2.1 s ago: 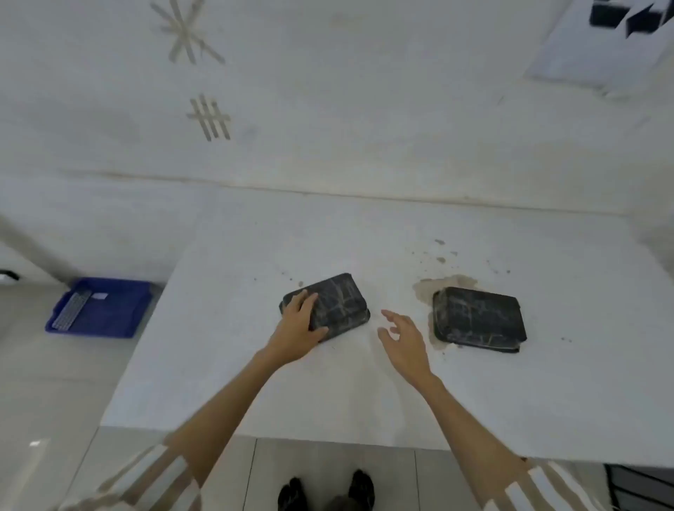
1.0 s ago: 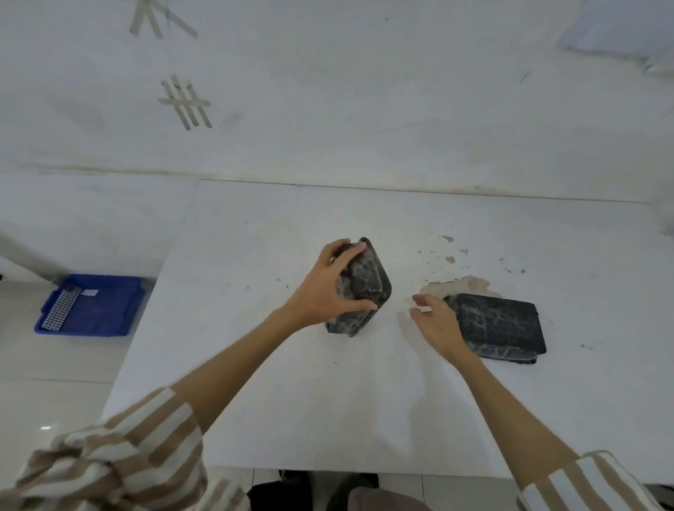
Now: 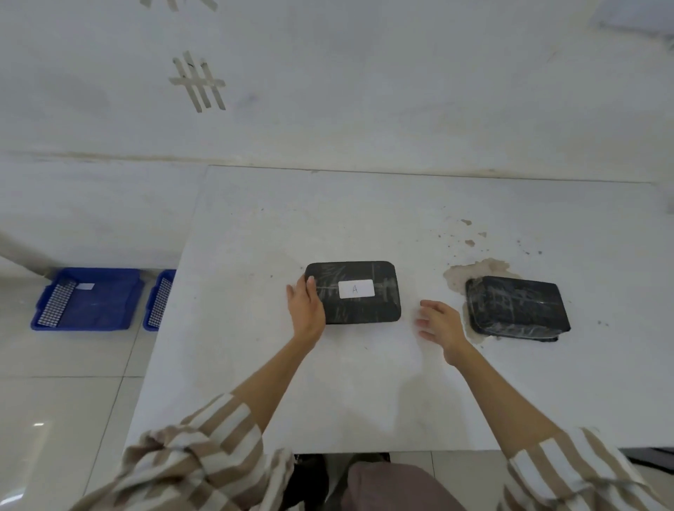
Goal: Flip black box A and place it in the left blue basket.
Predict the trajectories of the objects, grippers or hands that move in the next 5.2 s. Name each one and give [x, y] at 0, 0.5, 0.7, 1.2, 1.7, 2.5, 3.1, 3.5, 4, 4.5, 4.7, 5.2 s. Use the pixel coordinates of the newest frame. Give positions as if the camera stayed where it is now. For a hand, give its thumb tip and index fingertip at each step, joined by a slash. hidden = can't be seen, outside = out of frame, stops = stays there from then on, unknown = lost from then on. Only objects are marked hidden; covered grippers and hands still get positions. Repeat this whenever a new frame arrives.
black box labeled A: [354, 292] [354, 292] [351, 293] [314, 261] [108, 269] outside [19, 281] [87, 305] [100, 298] [103, 295] [102, 291] [106, 290]
left hand: [308, 279]/[313, 278] [306, 285]/[309, 275] [290, 334]/[289, 322] [250, 321]/[253, 308] [17, 338]/[30, 317] outside outside [52, 322]/[56, 315] [63, 323]/[78, 322] [64, 327]/[78, 326] [64, 327]/[77, 327] [65, 320]/[72, 323]
right hand: [423, 311]/[419, 306] [424, 304]/[416, 303] [378, 282]/[386, 301] [333, 251]/[354, 255] [136, 265]/[170, 271] outside [29, 281]/[58, 286] [95, 305]/[108, 307] [103, 295]/[123, 299] [101, 300]/[126, 300] [101, 299]/[120, 296] [95, 299]/[122, 294]

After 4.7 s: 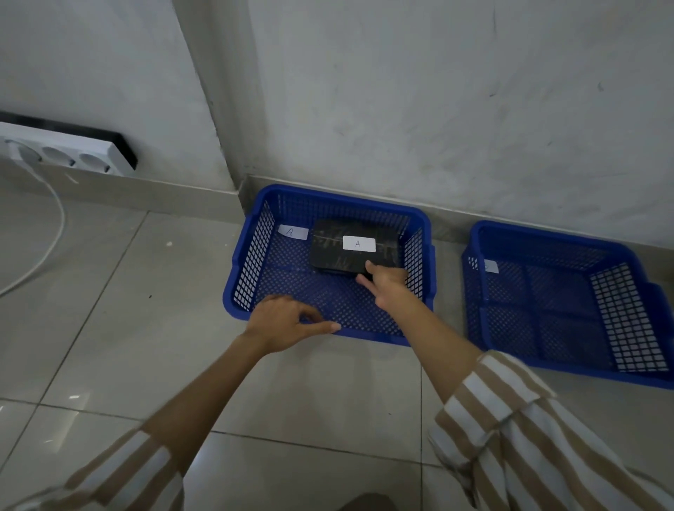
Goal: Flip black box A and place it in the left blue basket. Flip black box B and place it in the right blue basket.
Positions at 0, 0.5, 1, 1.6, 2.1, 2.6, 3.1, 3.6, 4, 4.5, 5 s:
left hand: [339, 325]/[322, 322] [341, 306]/[326, 312] [433, 107]/[413, 97] unknown
right hand: [363, 264]/[382, 263] [368, 263]/[405, 260] [534, 105]/[510, 116] unknown

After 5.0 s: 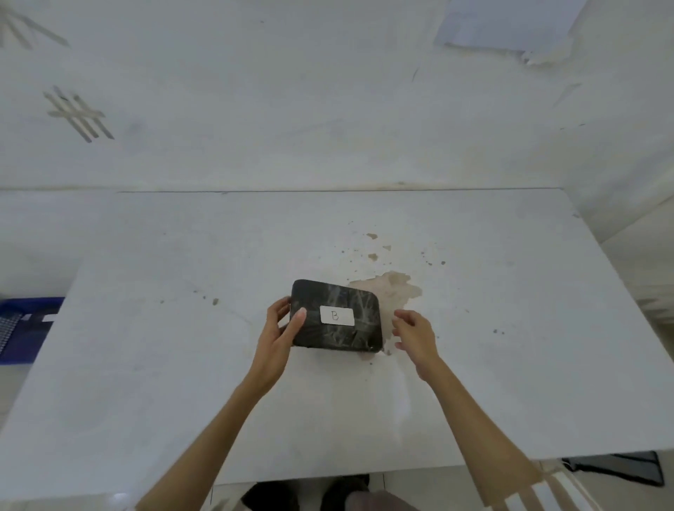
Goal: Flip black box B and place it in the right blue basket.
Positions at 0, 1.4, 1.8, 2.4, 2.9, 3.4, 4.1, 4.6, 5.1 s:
black box labeled B: [336, 316] [326, 304] [263, 266] [53, 302] outside outside [83, 339] [144, 332] [153, 331]
left hand: [305, 311]/[294, 295] [275, 318]/[283, 315] [178, 319]/[181, 310] outside outside outside [7, 335]/[22, 328] [93, 340]/[95, 325] [106, 347]/[106, 330]
right hand: [396, 319]/[395, 313] [350, 285]/[360, 290] [287, 248]/[309, 249] [44, 296]/[87, 301] outside outside [72, 341]/[89, 350] [141, 334]/[152, 336] [142, 334]/[167, 335]

